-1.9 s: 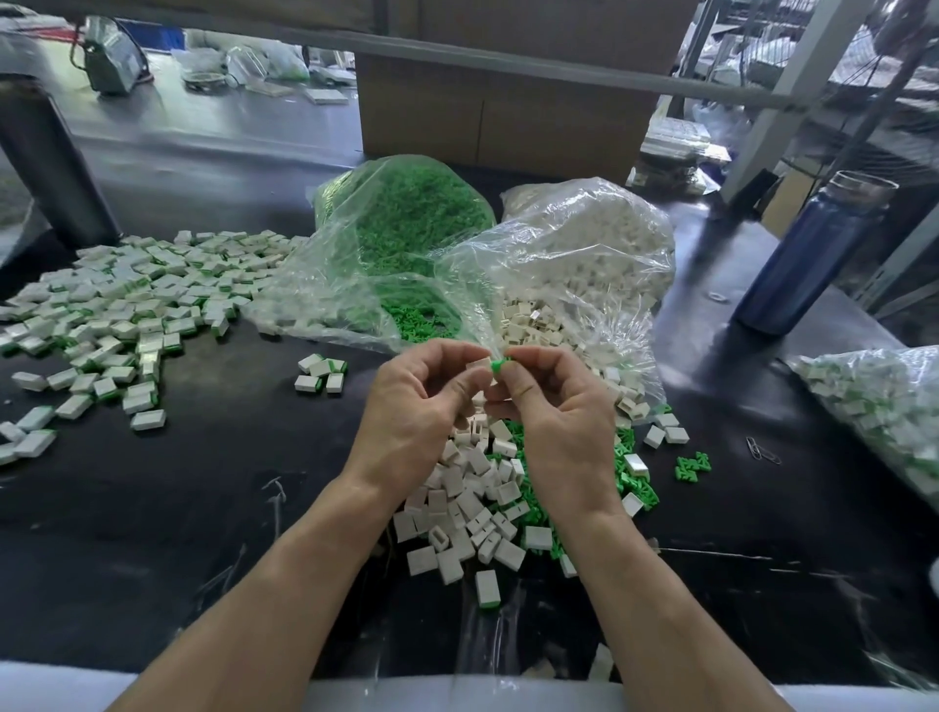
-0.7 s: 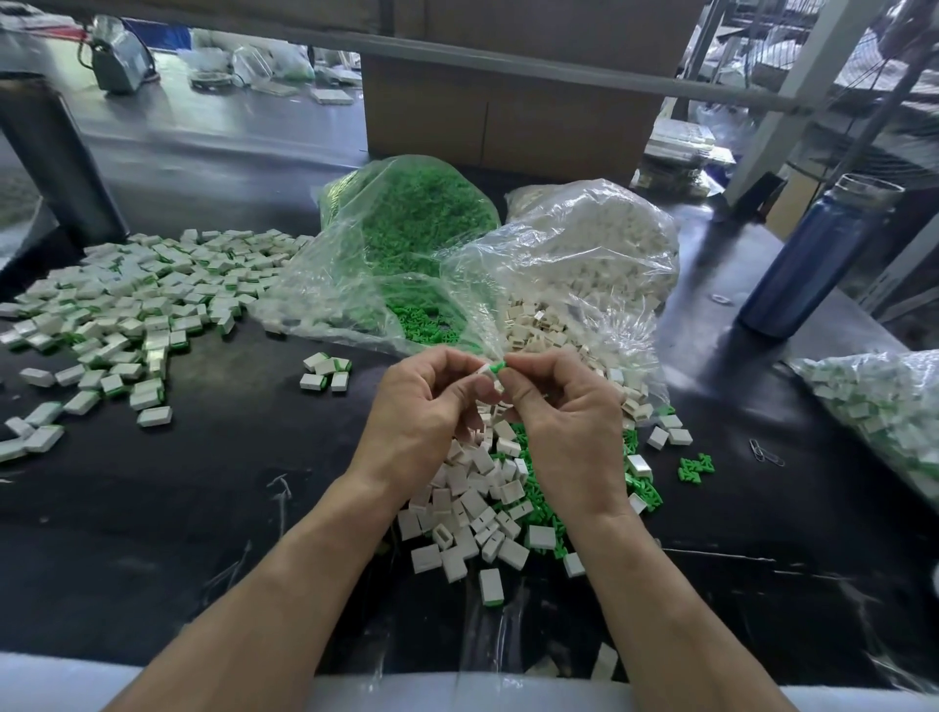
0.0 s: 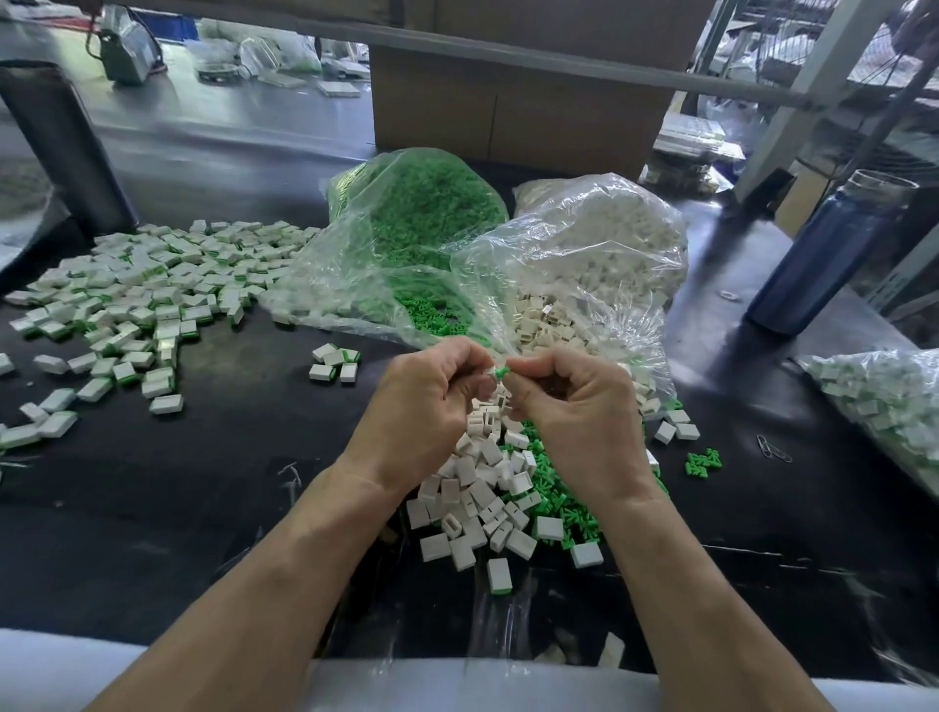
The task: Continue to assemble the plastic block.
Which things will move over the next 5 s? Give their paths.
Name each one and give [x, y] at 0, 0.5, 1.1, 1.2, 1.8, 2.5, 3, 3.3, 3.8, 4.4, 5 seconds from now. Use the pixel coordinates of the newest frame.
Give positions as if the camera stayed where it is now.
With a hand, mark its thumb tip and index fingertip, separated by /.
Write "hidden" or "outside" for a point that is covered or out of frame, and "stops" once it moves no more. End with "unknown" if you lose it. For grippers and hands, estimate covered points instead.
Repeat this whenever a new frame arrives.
white and green plastic block: [497, 373] [505, 358] [505, 363] [502, 362] [504, 351] [540, 367] [545, 370] [544, 367] [542, 366] [529, 353] [512, 372]
left hand: [483, 382]/[497, 380] [497, 364]/[500, 371] [502, 371]/[508, 378] [504, 368]/[509, 375] [500, 361]/[503, 356] [536, 377]/[541, 375] [542, 380]/[548, 376] [541, 378]/[547, 375] [541, 375]/[547, 376] [530, 365]/[532, 354] [504, 381]/[516, 369]
right hand: [505, 380]/[503, 370] [535, 351]/[517, 361] [521, 359]/[513, 366] [517, 359]/[509, 366] [562, 336]/[514, 357] [555, 345]/[493, 348] [558, 350]/[502, 355] [562, 344]/[498, 356] [558, 346]/[493, 355] [569, 329]/[523, 371] [511, 378]/[514, 375]

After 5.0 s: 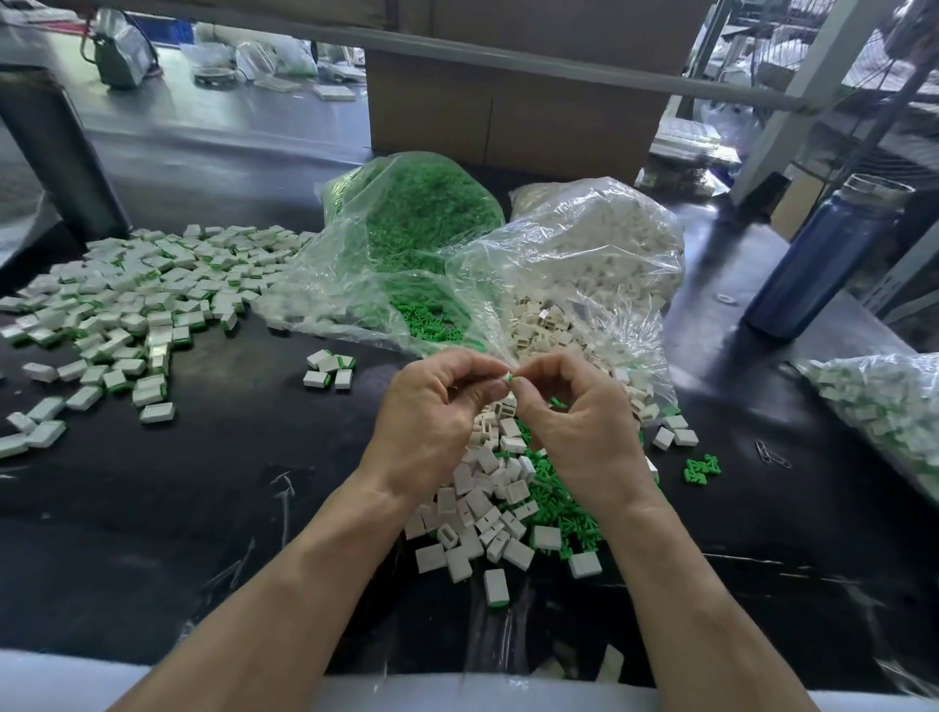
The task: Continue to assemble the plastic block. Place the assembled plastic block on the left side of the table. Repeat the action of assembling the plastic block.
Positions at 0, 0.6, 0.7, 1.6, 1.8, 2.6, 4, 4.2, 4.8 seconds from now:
white and green plastic block: [508, 379] [493, 376] [499, 374] [360, 365] [366, 367] [381, 366] stops
left hand: [500, 387]/[512, 376] [492, 387]/[502, 376] [499, 385]/[506, 370] [366, 361]/[362, 349] [364, 360]/[352, 346] [458, 378]/[457, 373] [499, 381]/[495, 360] stops
right hand: [507, 384]/[511, 382] [546, 370]/[546, 374] [524, 378]/[524, 376] [538, 378]/[533, 387] [536, 381]/[533, 388] [525, 420]/[524, 413] [539, 384]/[530, 363] [536, 387]/[527, 368] [534, 377]/[532, 357]

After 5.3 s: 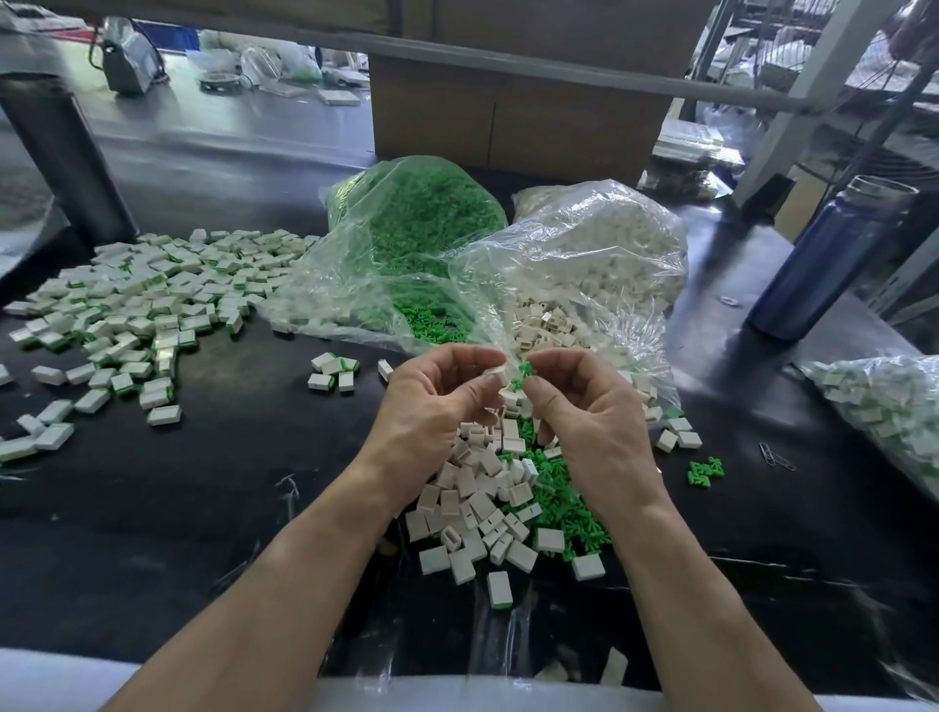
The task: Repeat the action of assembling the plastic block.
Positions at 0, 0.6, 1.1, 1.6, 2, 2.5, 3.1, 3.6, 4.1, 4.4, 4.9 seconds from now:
white plastic block shell: [497, 373] [503, 373] [508, 377] [515, 381] [519, 389] [515, 389] [520, 390] [509, 379] [505, 369] stops
left hand: [499, 379]/[501, 364] [502, 382]/[503, 370] [503, 384]/[506, 370] [518, 397]/[513, 379] [536, 411]/[521, 369] [529, 407]/[525, 369] [523, 402]/[528, 386] [512, 385]/[511, 392] [505, 376]/[508, 383] [506, 374]/[510, 381] [498, 380]/[502, 385]
right hand: [526, 381]/[529, 362] [522, 384]/[521, 374] [521, 385]/[519, 366] [531, 374]/[531, 359] [532, 374]/[526, 376] [525, 374]/[522, 376] [532, 373]/[527, 367] [522, 369]/[517, 364] [520, 359]/[515, 359] [524, 360]/[518, 360] [513, 372]/[504, 377]

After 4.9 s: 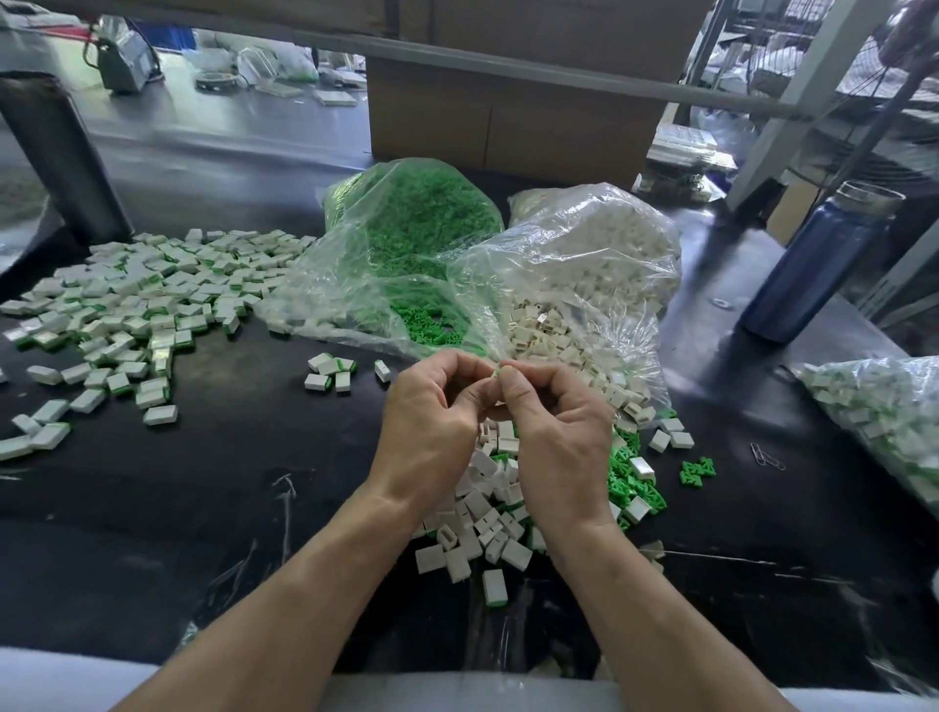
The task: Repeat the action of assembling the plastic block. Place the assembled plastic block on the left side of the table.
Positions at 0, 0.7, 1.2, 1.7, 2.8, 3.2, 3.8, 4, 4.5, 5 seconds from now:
white plastic block shell: [496, 370] [532, 384] [535, 379] [536, 382] [536, 379] [497, 363] [478, 365] hidden hidden hidden
green plastic insert: [519, 372] [538, 383] [539, 378] [541, 380] [541, 378] [503, 362] hidden hidden hidden hidden
left hand: [494, 380]/[497, 386] [529, 391]/[528, 385] [538, 387]/[539, 382] [540, 391]/[543, 384] [535, 389]/[538, 384] [500, 369]/[501, 357] [480, 373]/[481, 357] [425, 364]/[423, 360] [375, 360]/[374, 348] [397, 364]/[394, 363]
right hand: [509, 373]/[500, 378] [544, 348]/[508, 407] [544, 352]/[483, 360] [546, 360]/[490, 373] [548, 351]/[490, 365] [515, 367]/[508, 364] [518, 379]/[513, 376] [531, 379]/[528, 379] [536, 391]/[534, 395] [523, 413]/[525, 403]

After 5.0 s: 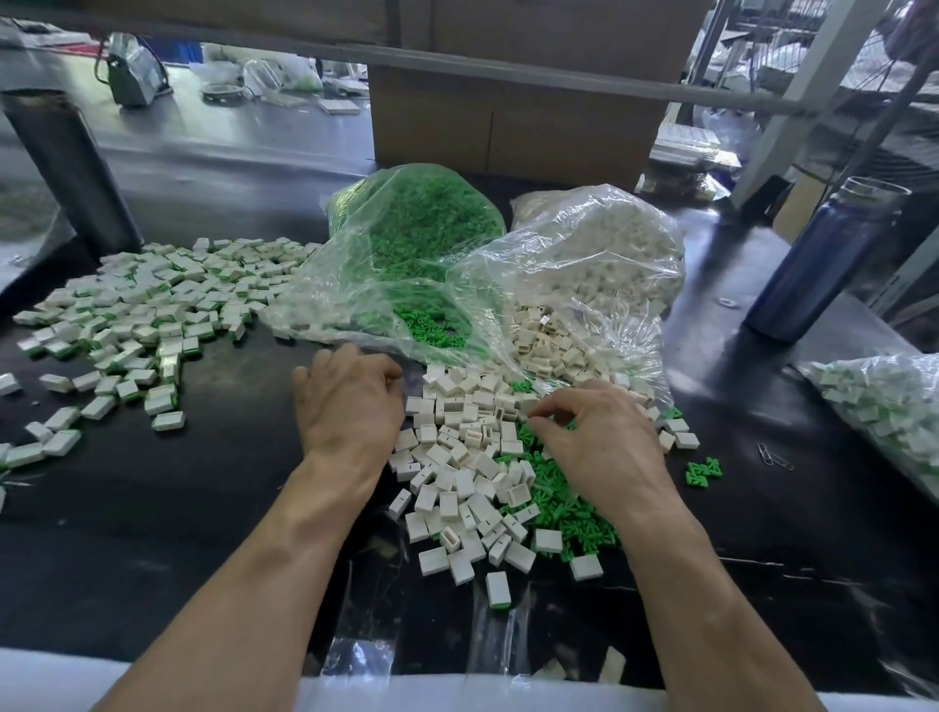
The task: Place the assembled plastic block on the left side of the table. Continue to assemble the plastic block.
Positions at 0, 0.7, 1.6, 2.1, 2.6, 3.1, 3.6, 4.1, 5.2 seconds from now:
left hand: [400, 367]/[397, 366] [460, 380]/[455, 372] [496, 367]/[499, 355] [503, 363]/[503, 344] [500, 370]/[503, 351] [503, 372]/[507, 355] [490, 364]/[494, 338] [498, 371]/[497, 350] [504, 378]/[505, 357]
right hand: [525, 415]/[527, 405] [506, 426]/[516, 421] [521, 369]/[509, 362] [533, 356]/[524, 345] [517, 367]/[512, 354] [517, 368]/[502, 352] [519, 364]/[514, 349] [517, 358]/[522, 349] [521, 363]/[522, 353]

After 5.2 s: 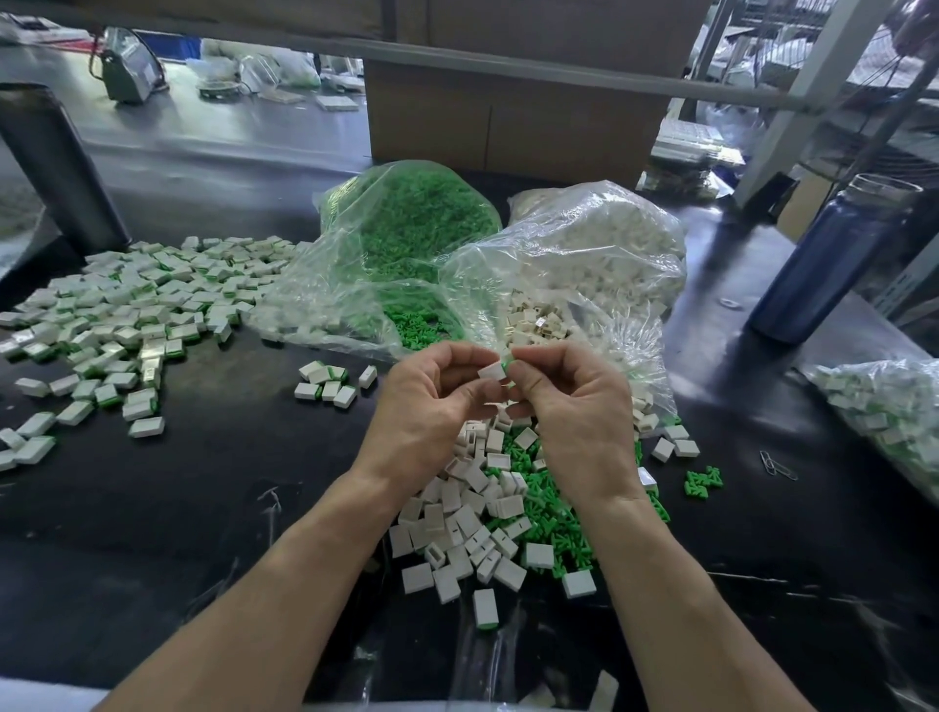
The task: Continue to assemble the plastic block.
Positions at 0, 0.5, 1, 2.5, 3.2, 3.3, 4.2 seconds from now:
white plastic block shell: [491, 373] [488, 370] [481, 368] [518, 376] [521, 377] [520, 376] [496, 366]
green plastic insert: [506, 363] [496, 369] [485, 365] hidden hidden hidden [501, 364]
left hand: [495, 384]/[496, 362] [487, 378]/[494, 371] [484, 375]/[486, 369] [524, 383]/[527, 381] [528, 385]/[528, 381] [527, 383]/[528, 380] [497, 373]/[503, 360]
right hand: [512, 368]/[514, 358] [505, 372]/[503, 364] [493, 374]/[487, 363] [536, 351]/[478, 376] [536, 355]/[479, 372] [534, 355]/[475, 367] [503, 361]/[502, 368]

